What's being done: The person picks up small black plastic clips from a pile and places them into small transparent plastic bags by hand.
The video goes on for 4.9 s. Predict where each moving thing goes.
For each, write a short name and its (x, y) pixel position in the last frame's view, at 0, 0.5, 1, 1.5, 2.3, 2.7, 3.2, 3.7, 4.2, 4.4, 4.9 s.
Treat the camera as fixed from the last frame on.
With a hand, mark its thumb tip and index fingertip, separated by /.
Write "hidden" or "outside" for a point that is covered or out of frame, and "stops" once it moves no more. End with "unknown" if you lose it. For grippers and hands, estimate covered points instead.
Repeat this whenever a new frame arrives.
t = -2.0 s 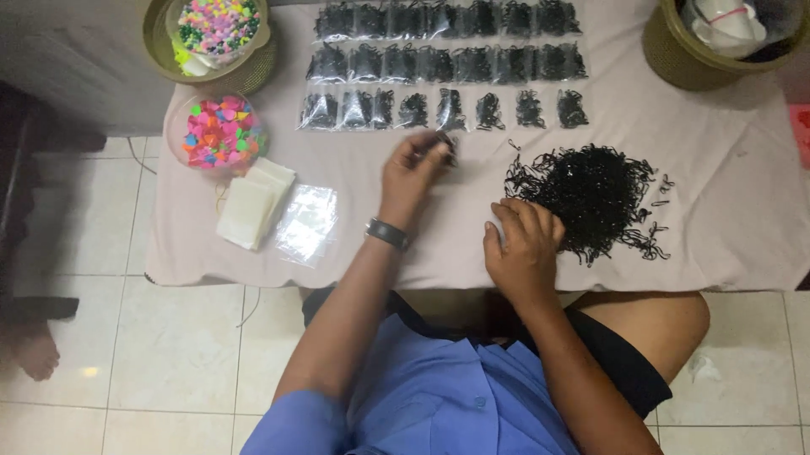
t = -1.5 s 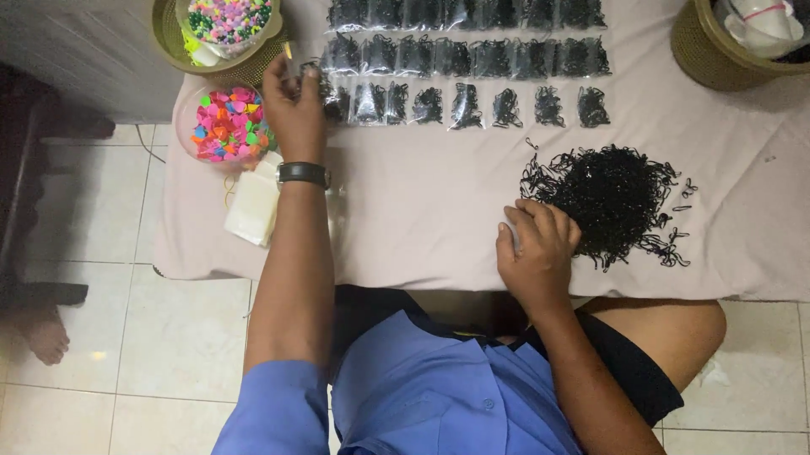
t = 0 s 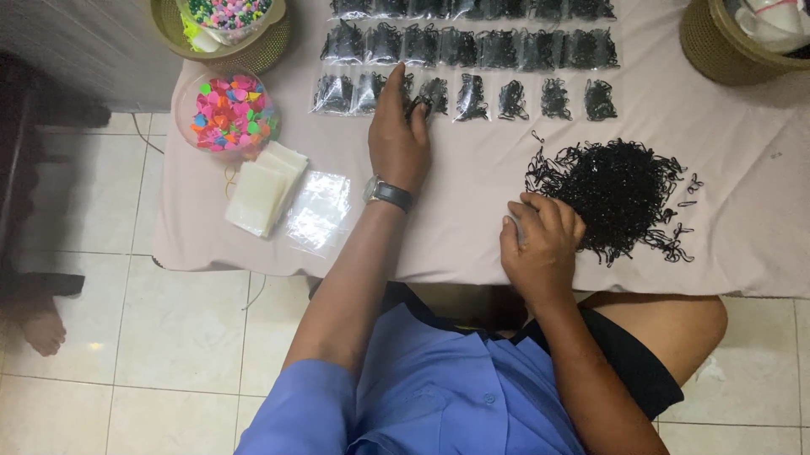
small clear bag of black clips: (421, 102) (315, 89) (380, 90) (418, 94) stops
small clear bag of black clips: (368, 92) (368, 92) (368, 92) (368, 92) (368, 92) (372, 94) (369, 115) (376, 93) stops
left hand: (415, 108)/(399, 66) (325, 77)/(298, 44) (382, 92)/(364, 49) (419, 100)/(412, 74) (377, 125)/(362, 92) (385, 130)/(368, 94) (394, 155)/(368, 121) (399, 132)/(370, 94) (410, 137)/(387, 91) (440, 176)/(424, 128) (459, 255)/(456, 229)
right hand: (510, 221)/(511, 208) (510, 219)/(511, 207) (510, 219)/(511, 207) (510, 220)/(511, 207) (511, 221)/(511, 209) (510, 221)/(510, 208) (509, 219)/(510, 209) (510, 221)/(510, 209) (510, 221)/(510, 209) (512, 218)/(521, 202) (517, 191)/(529, 168)

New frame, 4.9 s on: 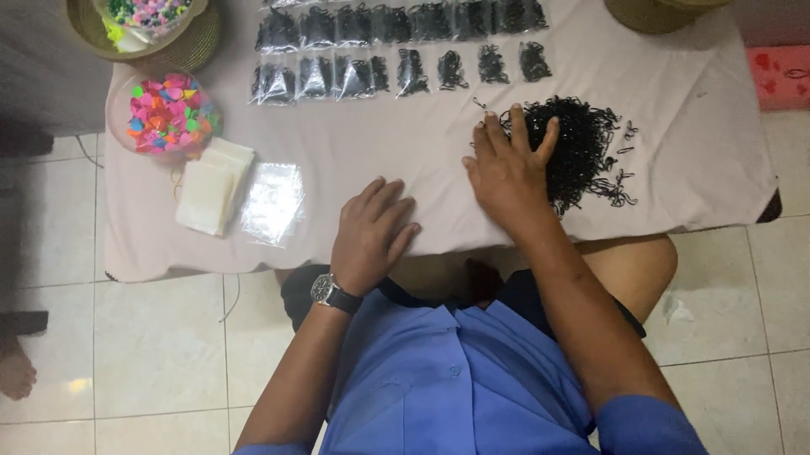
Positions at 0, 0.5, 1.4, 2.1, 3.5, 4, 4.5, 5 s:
small transparent plastic bag: (272, 202) (272, 202) (272, 202) (277, 190) (454, 162) (452, 161) (460, 153) (466, 153)
left hand: (419, 225)/(413, 200) (418, 224)/(413, 201) (415, 225)/(412, 201) (279, 205)/(280, 196) (448, 167)/(445, 154) (440, 169)/(434, 143) (439, 152)/(449, 123) (466, 163)/(471, 112)
right hand: (468, 157)/(477, 133) (470, 139)/(484, 111) (542, 147)/(553, 134) (563, 128)/(559, 112) (462, 168)/(467, 156) (465, 166)/(466, 164) (467, 155)/(456, 144) (477, 151)/(466, 134)

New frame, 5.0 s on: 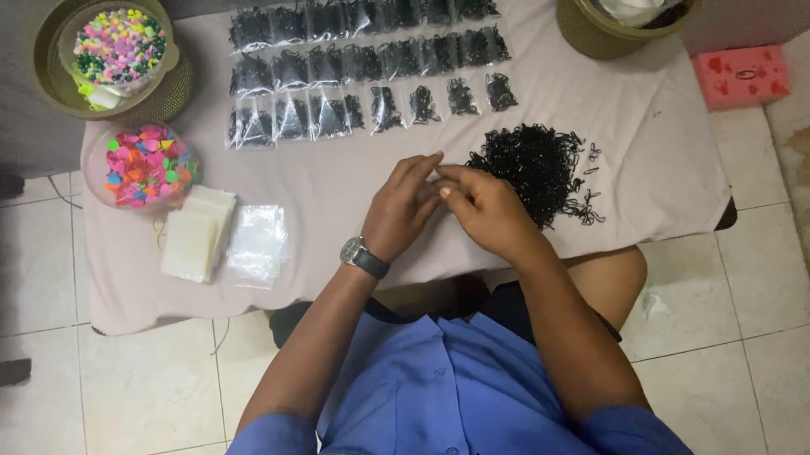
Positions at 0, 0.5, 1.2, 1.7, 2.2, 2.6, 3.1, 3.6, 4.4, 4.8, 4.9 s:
small transparent plastic bag: (439, 185) (408, 173) (415, 170) stops
left hand: (439, 197)/(439, 152) (426, 176)/(404, 135) stops
right hand: (447, 190)/(436, 174) (510, 166)/(513, 162) (439, 157)/(437, 153) (437, 156)/(437, 155) (505, 167)/(505, 162) (516, 157)/(512, 149) (444, 148)/(438, 138) (432, 151)/(422, 146) (468, 178)/(470, 161) (483, 167)/(484, 156) (482, 166)/(480, 157)

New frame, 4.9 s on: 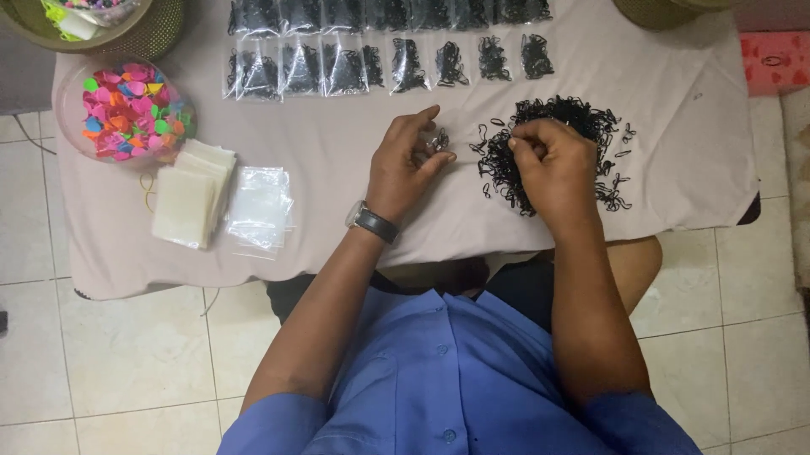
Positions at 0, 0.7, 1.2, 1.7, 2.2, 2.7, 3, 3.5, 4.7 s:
right hand: (514, 142)/(514, 133) (466, 119)/(463, 108) (484, 121)/(487, 103) (509, 144)/(508, 140) (475, 119)/(466, 109) (533, 146)/(536, 138) (545, 139)/(546, 125) (502, 119)/(503, 108) (517, 144)/(512, 133)

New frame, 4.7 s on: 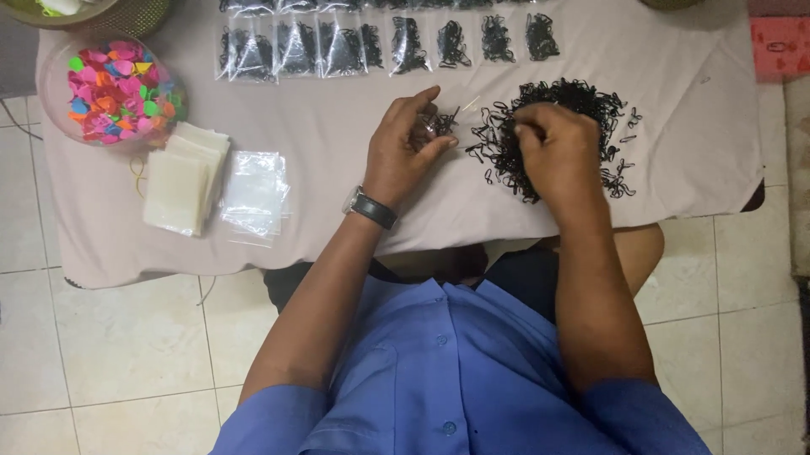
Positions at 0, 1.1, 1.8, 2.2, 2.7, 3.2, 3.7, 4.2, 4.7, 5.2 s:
right hand: (520, 127)/(515, 116) (538, 126)/(535, 111) (471, 92)/(468, 86) (472, 97)/(467, 87) (506, 138)/(506, 130) (499, 92)/(509, 86) (512, 112)/(523, 94) (541, 120)/(543, 108) (490, 90)/(494, 83) (461, 102)/(466, 100)

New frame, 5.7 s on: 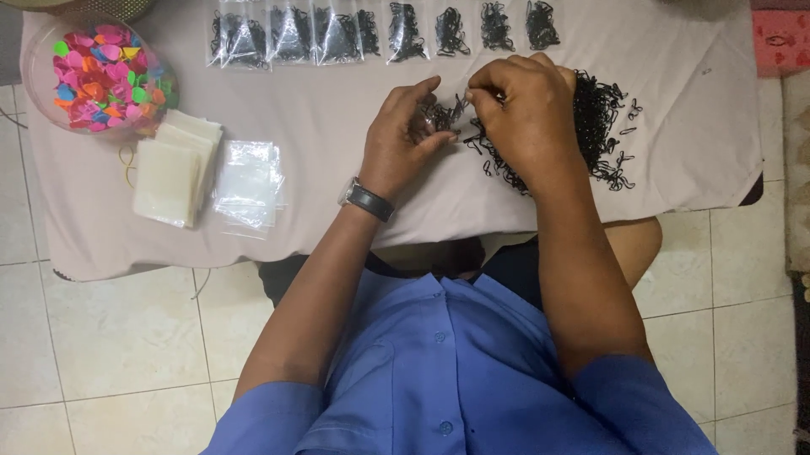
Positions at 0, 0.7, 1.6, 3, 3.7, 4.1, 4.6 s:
right hand: (471, 93)/(470, 90) (487, 127)/(492, 110) (492, 80)/(487, 64) (529, 137)/(533, 117) (527, 134)/(520, 123) (529, 107)/(531, 99) (485, 84)/(477, 74)

